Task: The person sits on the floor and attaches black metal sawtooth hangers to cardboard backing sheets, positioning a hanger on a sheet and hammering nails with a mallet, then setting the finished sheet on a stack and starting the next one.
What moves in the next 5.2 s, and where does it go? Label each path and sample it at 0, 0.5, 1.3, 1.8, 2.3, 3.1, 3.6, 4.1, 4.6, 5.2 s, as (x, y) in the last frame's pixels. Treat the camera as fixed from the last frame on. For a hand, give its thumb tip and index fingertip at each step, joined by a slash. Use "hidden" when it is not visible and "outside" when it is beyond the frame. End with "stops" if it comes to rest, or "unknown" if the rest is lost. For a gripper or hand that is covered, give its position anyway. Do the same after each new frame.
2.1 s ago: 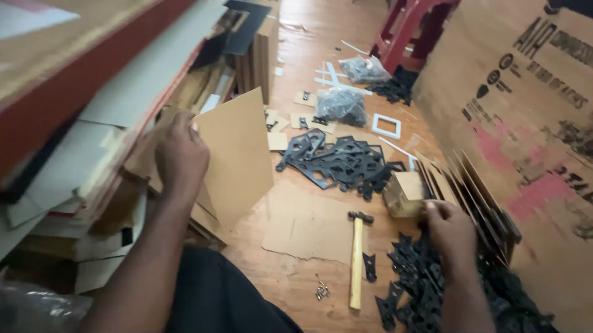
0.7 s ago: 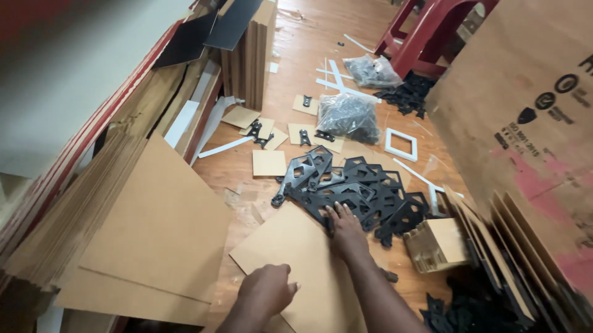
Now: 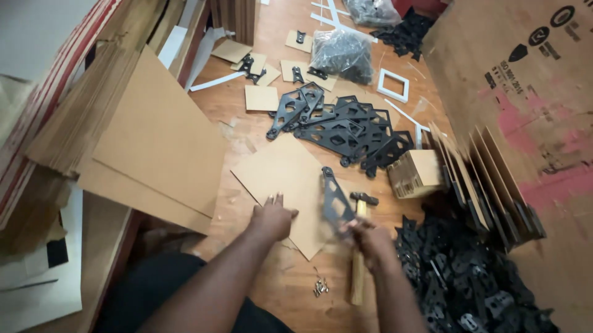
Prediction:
black kite-shaped hanger with cutouts: (335, 203) (312, 221) (308, 222) (308, 221) (305, 223) (303, 218) (306, 222) (304, 214) stops
small metal nail: hidden hidden hidden hidden hidden hidden hidden (327, 214) (298, 176) (296, 178)
left hand: (286, 219)/(296, 212) (295, 235)/(293, 206) (297, 245)/(287, 200) (297, 243)/(288, 200) (293, 239)/(291, 197) (299, 236)/(304, 225) (300, 238)/(305, 227) (298, 242)/(299, 237) (303, 238)/(299, 236) (304, 237)/(300, 239)
right hand: (353, 222)/(350, 216) (322, 243)/(329, 232) (321, 232)/(327, 231) (323, 242)/(323, 232) (320, 245)/(323, 233) (319, 241)/(321, 228) (312, 273)/(324, 268) (327, 215)/(326, 213) (298, 176)/(299, 178) (298, 176)/(304, 173)

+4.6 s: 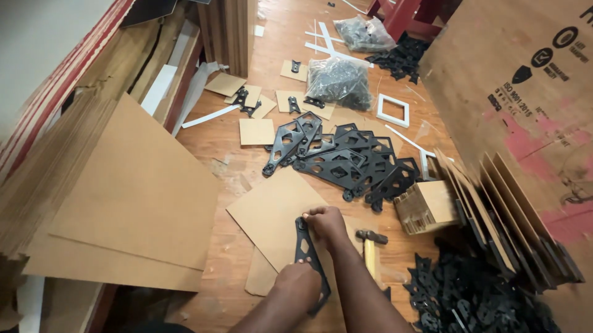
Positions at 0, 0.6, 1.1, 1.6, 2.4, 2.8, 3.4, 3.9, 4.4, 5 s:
wooden-handled hammer: (372, 276) (372, 276) (372, 276) (368, 285) (370, 275) (370, 275) (370, 275) (370, 275) (377, 279) (353, 264)
left hand: (312, 288)/(307, 283) (313, 287)/(309, 288) (312, 280)/(311, 284) (315, 288)/(314, 281) (321, 289)/(314, 277) (323, 284)/(315, 277) (324, 283)/(312, 268) (319, 299)/(315, 286) (322, 292)/(317, 281) (323, 295)/(317, 289)
right hand: (304, 215)/(305, 217) (303, 216)/(310, 211) (299, 219)/(304, 214) (359, 295)/(380, 292) (307, 230)/(310, 222) (302, 219)/(302, 217) (305, 222)/(301, 217) (316, 231)/(317, 213) (369, 283)/(386, 283) (345, 279)/(350, 267)

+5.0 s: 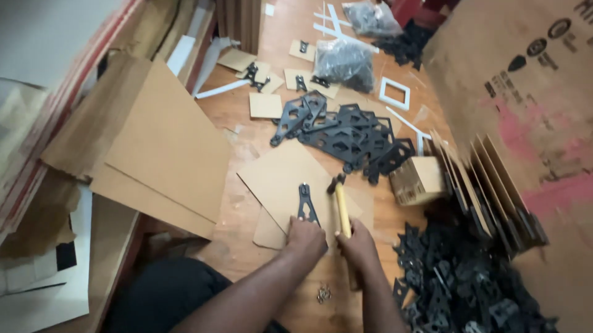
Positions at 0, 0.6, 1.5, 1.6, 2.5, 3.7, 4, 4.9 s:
wooden-handled hammer: (345, 225) (346, 210) (325, 209) (330, 197) (352, 222) stops
small metal nail: hidden hidden hidden hidden hidden (324, 255) (324, 255) (320, 191)
right hand: (338, 234)/(343, 226) (341, 227)/(349, 215) (335, 216)/(342, 203) (334, 212)/(340, 198) (324, 283)/(333, 278) (325, 258)/(324, 260) (325, 258)/(325, 259) (321, 192)/(320, 194)

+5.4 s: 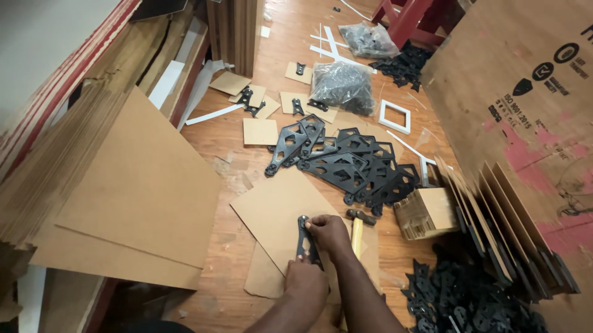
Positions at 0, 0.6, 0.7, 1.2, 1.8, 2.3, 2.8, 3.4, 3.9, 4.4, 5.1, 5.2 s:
black kite-shaped hanger with cutouts: (308, 253) (309, 254) (309, 254) (309, 254) (308, 256) (307, 264) (308, 264) (308, 263) (312, 274) (312, 276) (307, 271) (308, 273)
wooden-handled hammer: (355, 254) (355, 254) (355, 254) (355, 254) (355, 254) (361, 246) (359, 239) (347, 247) (391, 291) stops
left hand: (320, 286)/(313, 275) (323, 288)/(316, 278) (320, 286)/(315, 273) (318, 293)/(313, 290) (321, 285)/(314, 267) (318, 295)/(313, 280) (319, 293)/(316, 284) (318, 287)/(313, 277) (291, 329)/(284, 305) outside/(274, 294) (272, 322)/(271, 290) (276, 331)/(272, 291)
right hand: (306, 223)/(308, 224) (305, 222)/(307, 224) (306, 222)/(308, 224) (304, 224)/(308, 223) (335, 227)/(347, 232) (363, 270)/(356, 275) (363, 264)/(351, 269) (355, 264)/(358, 274) (355, 260)/(368, 245) (349, 253)/(360, 242) (305, 290)/(300, 295) (304, 291)/(296, 297)

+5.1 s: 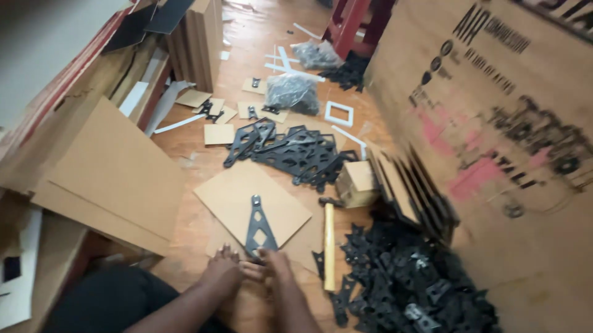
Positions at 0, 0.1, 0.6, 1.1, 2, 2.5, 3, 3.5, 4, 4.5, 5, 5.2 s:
left hand: (235, 273)/(234, 252) (238, 279)/(234, 251) (229, 281)/(231, 251) (228, 280)/(229, 257) (227, 266)/(226, 269) (229, 264)/(233, 252) (232, 271)/(232, 242) (231, 271)/(232, 242) (229, 268)/(237, 245) (233, 264)/(241, 254) (235, 257)/(236, 243) (237, 257)/(238, 246)
right hand: (262, 249)/(259, 254) (261, 250)/(256, 256) (258, 259)/(255, 262) (263, 244)/(256, 252) (263, 244)/(257, 256) (260, 246)/(255, 257) (260, 245)/(255, 256) (260, 245)/(255, 257) (265, 245)/(259, 251) (260, 235)/(254, 241) (266, 234)/(261, 237) (264, 236)/(259, 237)

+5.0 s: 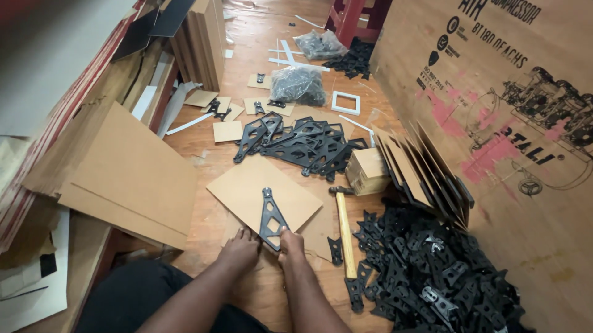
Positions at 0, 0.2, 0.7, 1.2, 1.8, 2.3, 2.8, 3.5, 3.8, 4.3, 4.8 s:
brown cardboard backing sheet: (264, 197) (263, 200) (261, 195) (260, 197) (260, 198) (262, 199) (237, 161) (284, 152) (270, 205) (261, 204) (256, 202)
black kite-shaped hanger with cutouts: (272, 219) (272, 223) (271, 218) (269, 222) (268, 222) (270, 221) (251, 186) (300, 173) hidden hidden hidden
wooden-handled hammer: (345, 230) (345, 230) (345, 230) (345, 230) (345, 230) (345, 230) (345, 230) (345, 230) (345, 230) (326, 221) (299, 205)
left hand: (255, 249)/(254, 235) (256, 249)/(257, 238) (253, 241)/(255, 237) (249, 251)/(253, 247) (247, 257)/(251, 246) (252, 245)/(253, 243) (252, 245)/(258, 235) (248, 237)/(247, 225) (223, 228)/(217, 213) (255, 245)/(260, 221) (254, 247)/(264, 225)
right hand: (283, 226)/(279, 229) (281, 228)/(276, 229) (277, 229)/(276, 230) (276, 223)/(270, 227) (277, 224)/(272, 229) (275, 214)/(269, 215) (267, 194)/(261, 187) (312, 192)/(310, 183) (283, 250)/(278, 230) (329, 234)/(344, 227) (310, 209)/(312, 218)

